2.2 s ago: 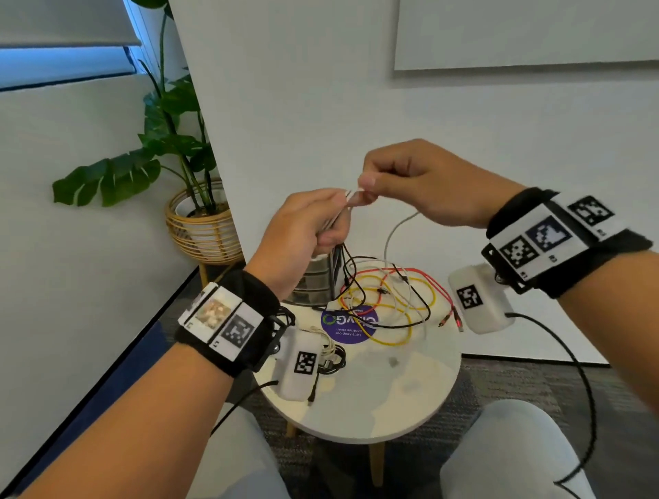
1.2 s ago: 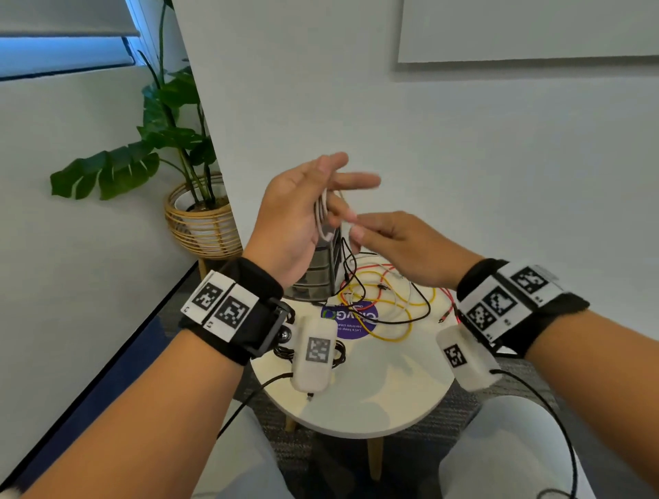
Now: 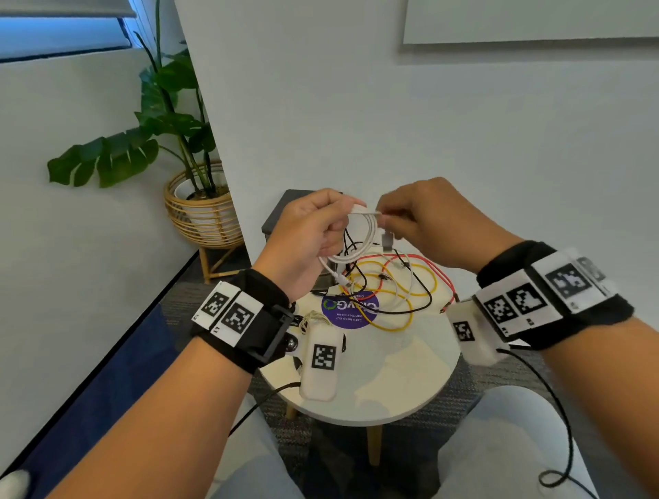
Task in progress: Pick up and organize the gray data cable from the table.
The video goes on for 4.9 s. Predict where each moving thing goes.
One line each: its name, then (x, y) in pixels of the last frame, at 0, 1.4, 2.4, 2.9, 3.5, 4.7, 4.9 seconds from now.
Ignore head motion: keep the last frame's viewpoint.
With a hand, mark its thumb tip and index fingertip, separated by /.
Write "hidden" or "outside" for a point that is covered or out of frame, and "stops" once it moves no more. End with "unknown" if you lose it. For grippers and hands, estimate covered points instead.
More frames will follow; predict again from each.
white data cable: (352, 239) (350, 236) (351, 240) (366, 233) (371, 228) (354, 215) (351, 222)
left hand: (345, 207)/(359, 211) (341, 203)/(356, 203) (345, 227)/(360, 224) (338, 228)/(346, 224) (362, 229)/(361, 192) (342, 212)/(350, 189) (342, 220)/(351, 204)
right hand: (375, 219)/(384, 234) (349, 267)/(346, 238) (369, 237)/(373, 214) (388, 234)/(379, 236) (392, 224)/(381, 207) (355, 213)/(374, 219) (352, 237)/(362, 224)

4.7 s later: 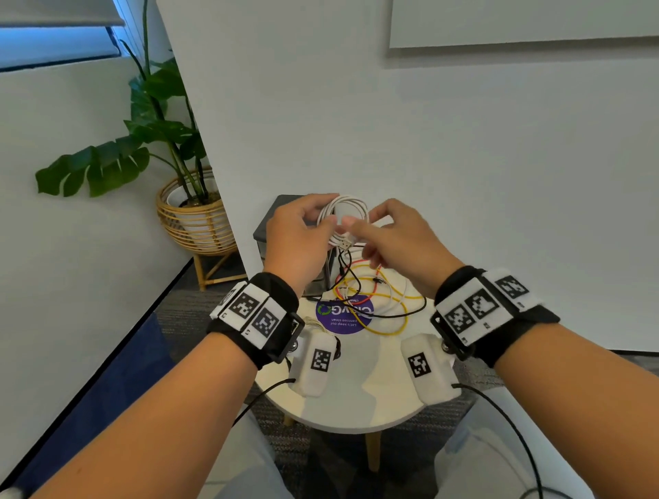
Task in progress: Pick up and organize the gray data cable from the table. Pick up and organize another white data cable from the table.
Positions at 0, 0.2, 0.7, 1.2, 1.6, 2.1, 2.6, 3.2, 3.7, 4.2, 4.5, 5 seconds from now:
white data cable: (343, 220) (341, 227) (343, 264) (342, 261) (357, 245) (362, 250) (353, 272) (364, 359) (363, 366) stops
black cable with white tag: (372, 291) (372, 291) (372, 291) (372, 291) (372, 291) (372, 291) (372, 291) (372, 291) (388, 252) (394, 213) (374, 187) (352, 167)
left hand: (331, 218)/(339, 194) (332, 226)/(340, 209) (339, 245)/(342, 256) (347, 263)/(351, 252) (355, 266)/(350, 226) (357, 270)/(366, 242) (339, 251)/(351, 266) (357, 342)/(362, 336) (349, 299)/(350, 303) (354, 273)/(347, 284) (335, 207)/(327, 228) (323, 189)/(328, 204)
right hand: (343, 219)/(364, 224) (342, 242)/(352, 229) (357, 282)/(353, 264) (355, 260)/(356, 260) (371, 249)/(373, 247) (377, 250)/(381, 237) (362, 272)/(367, 256) (375, 359)/(377, 348) (366, 314)/(369, 307) (356, 268)/(359, 273) (378, 225)/(384, 234) (400, 148)/(388, 163)

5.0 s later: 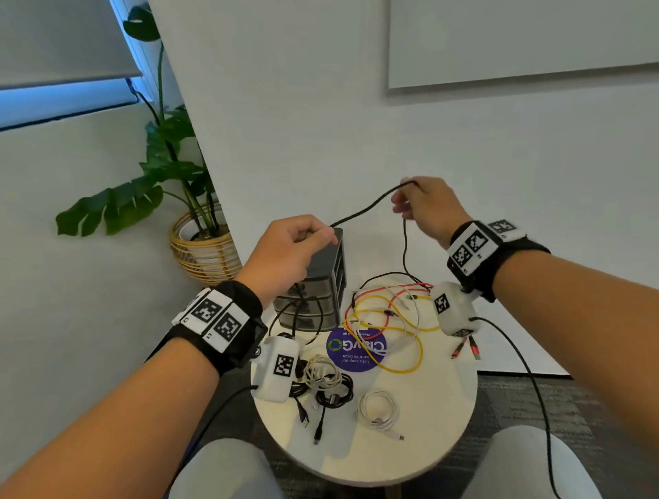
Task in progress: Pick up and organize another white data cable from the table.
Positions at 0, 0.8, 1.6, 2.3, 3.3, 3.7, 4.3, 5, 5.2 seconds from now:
black cable with white tag: (355, 217) (340, 180) (307, 254) (313, 280) (297, 243) (305, 223) (297, 238) (290, 222) (314, 222)
left hand: (328, 231)/(334, 245) (326, 260)/(335, 273) (293, 232)/(314, 225) (280, 239)/(299, 196) (275, 204)/(301, 192) (307, 216)/(332, 234) (302, 205)/(330, 204) (297, 192)/(324, 196) (307, 188)/(350, 207)
right hand: (405, 183)/(394, 199) outside (361, 276)/(359, 277) (323, 269)/(327, 242) (329, 264)/(343, 288) (330, 200)/(344, 222) (320, 235)/(347, 257) (320, 225)/(351, 243) (346, 167)/(370, 199)

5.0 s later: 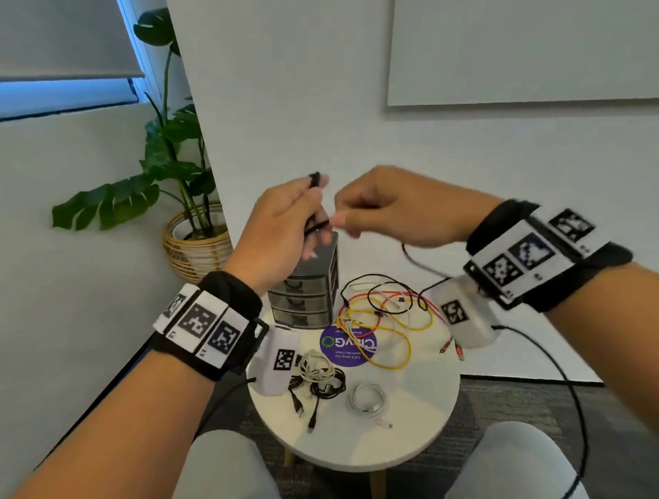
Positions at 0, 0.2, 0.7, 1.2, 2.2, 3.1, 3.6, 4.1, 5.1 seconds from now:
black cable with white tag: (314, 211) (332, 213) (307, 189) (320, 193) (293, 189) (308, 197) (289, 165) (326, 201) (332, 209)
left hand: (311, 190)/(333, 195) (321, 187)/(357, 205) (307, 173)/(320, 188) (319, 160)/(345, 188) (279, 156)/(316, 165) (293, 165)/(333, 179) (303, 168)/(311, 170) (312, 170)/(348, 181) (315, 186)/(349, 184)
right hand: (332, 219)/(357, 236) (355, 170)/(374, 199) (330, 216)/(348, 234) (335, 230)/(349, 259) (317, 219)/(323, 253) (352, 186)/(357, 213) (317, 207)/(318, 219) (366, 197)/(378, 222) (366, 204)/(339, 202)

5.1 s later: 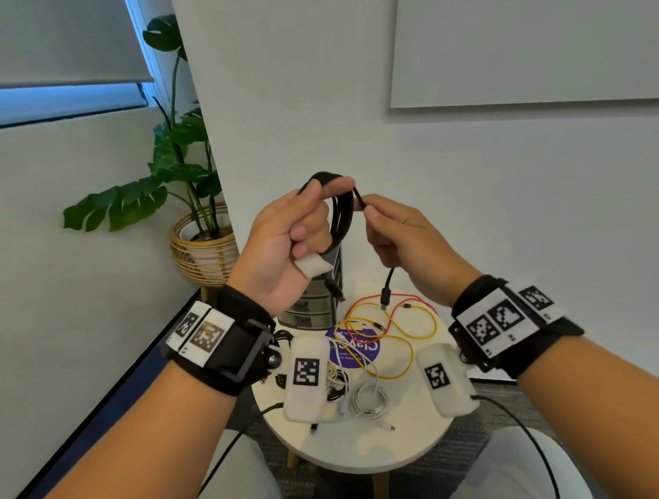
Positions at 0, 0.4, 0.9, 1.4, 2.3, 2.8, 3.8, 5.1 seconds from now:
black cable with white tag: (334, 211) (311, 230) (327, 238) (336, 275) (352, 267) (348, 263) (344, 270) (366, 266)
left hand: (316, 188)/(350, 187) (288, 201)/(323, 204) (310, 218)/(322, 238) (321, 245)/(339, 246) (341, 235)/(355, 239) (335, 232)/(349, 234) (339, 239)/(357, 242) (350, 262)/(338, 225)
right hand: (367, 206)/(340, 204) (356, 239)/(344, 245) (331, 226)/(330, 238) (359, 272)/(362, 288) (365, 269)/(344, 251) (336, 288)/(341, 262) (343, 265)/(339, 271) (378, 260)/(375, 268)

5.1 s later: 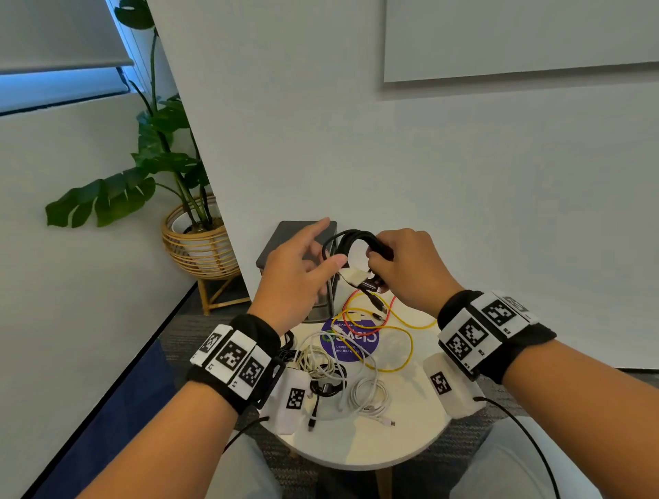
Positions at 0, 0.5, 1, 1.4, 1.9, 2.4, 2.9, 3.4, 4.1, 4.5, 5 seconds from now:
black cable with white tag: (359, 257) (361, 253) (361, 250) (349, 252) (341, 253) (332, 260) (329, 260) (320, 240) (304, 248) (330, 273) (328, 266)
left hand: (341, 254)/(328, 214) (346, 253)/(339, 221) (355, 248)/(357, 211) (344, 246)/(346, 219) (329, 247)/(338, 222) (310, 253)/(330, 236) (316, 244)/(328, 249) (295, 203)/(319, 214) (287, 210)/(300, 213) (322, 238)/(332, 242) (312, 243)/(325, 242)
right hand: (372, 250)/(369, 260) (369, 246)/(378, 258) (371, 247)/(379, 253) (377, 235)/(358, 247) (347, 273)/(334, 259) (341, 320)/(346, 326) (323, 252)/(334, 266) (333, 250)/(339, 244) (352, 306)/(343, 267) (332, 279)/(336, 274) (350, 283)/(336, 277)

